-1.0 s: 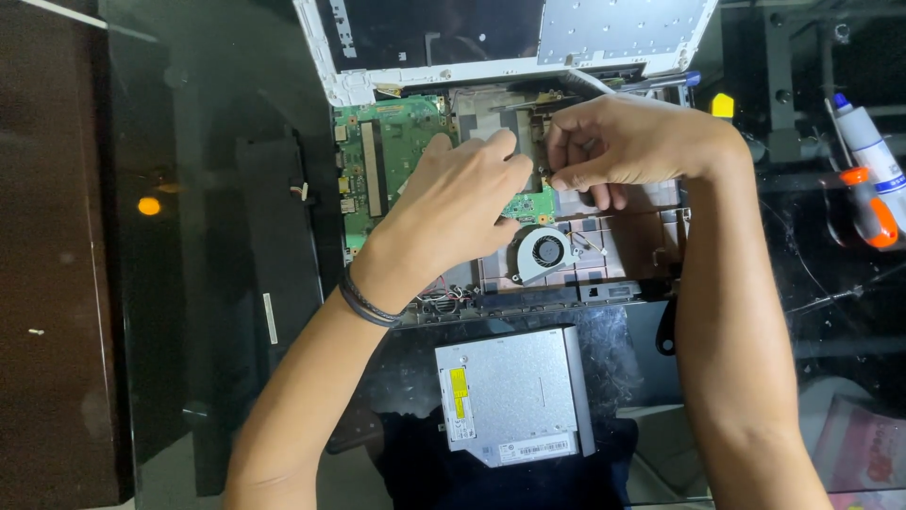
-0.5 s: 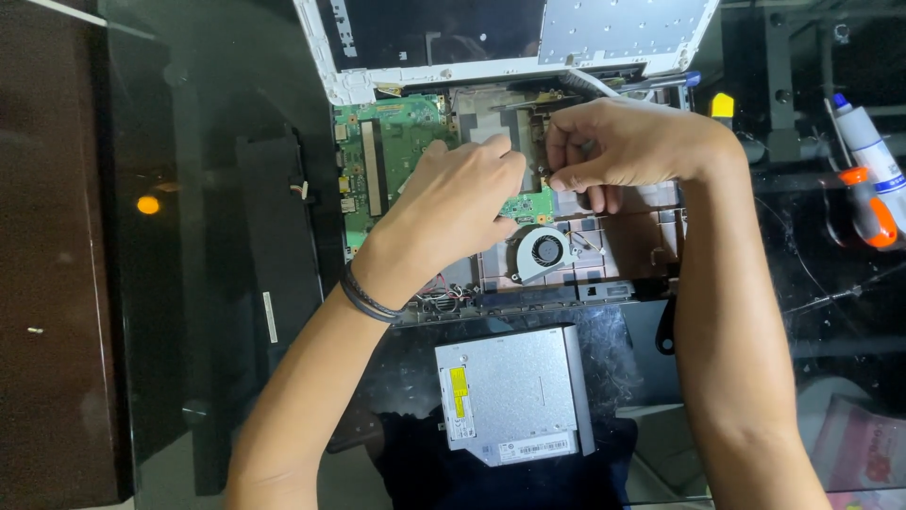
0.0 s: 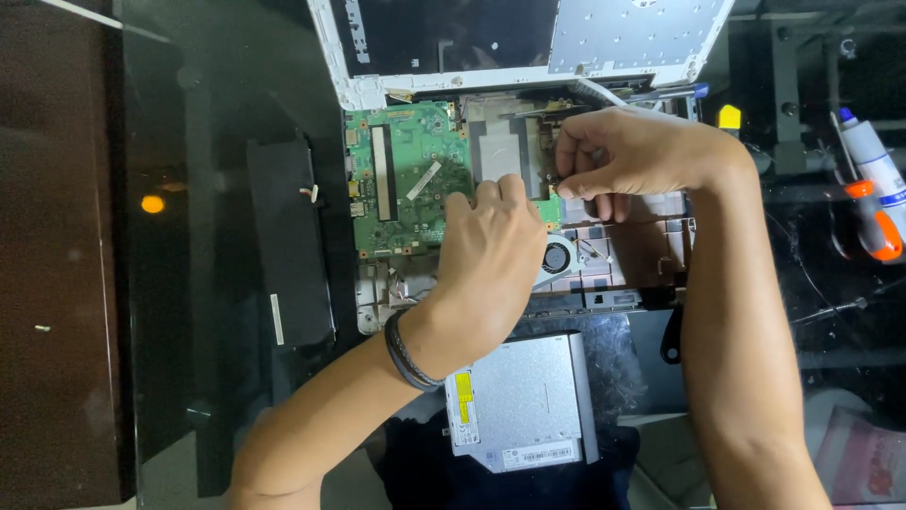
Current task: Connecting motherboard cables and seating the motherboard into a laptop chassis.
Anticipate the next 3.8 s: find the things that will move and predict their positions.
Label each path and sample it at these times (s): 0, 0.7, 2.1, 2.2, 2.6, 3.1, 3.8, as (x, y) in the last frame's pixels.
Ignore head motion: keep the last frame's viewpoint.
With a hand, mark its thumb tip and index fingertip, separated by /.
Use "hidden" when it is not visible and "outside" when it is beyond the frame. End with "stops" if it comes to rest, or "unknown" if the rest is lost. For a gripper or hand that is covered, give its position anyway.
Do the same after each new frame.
blue-handled screwdriver: (670, 93) (670, 93) hidden hidden hidden (671, 85) (648, 106)
white ribbon cable: (602, 92) (602, 92) (608, 93) (608, 91) (608, 89) (603, 90) (593, 128)
left hand: (498, 233)/(504, 246) (457, 188)/(449, 172) (467, 196)/(447, 164) (467, 195)/(447, 165) (466, 194)/(449, 166) (497, 196)/(477, 163) (557, 196)/(577, 107)
right hand: (562, 190)/(574, 184) (561, 190)/(574, 188) (652, 118)/(647, 110) (645, 107)/(647, 100) (666, 92)/(656, 76) (659, 87)/(661, 76) (646, 119)/(621, 102)

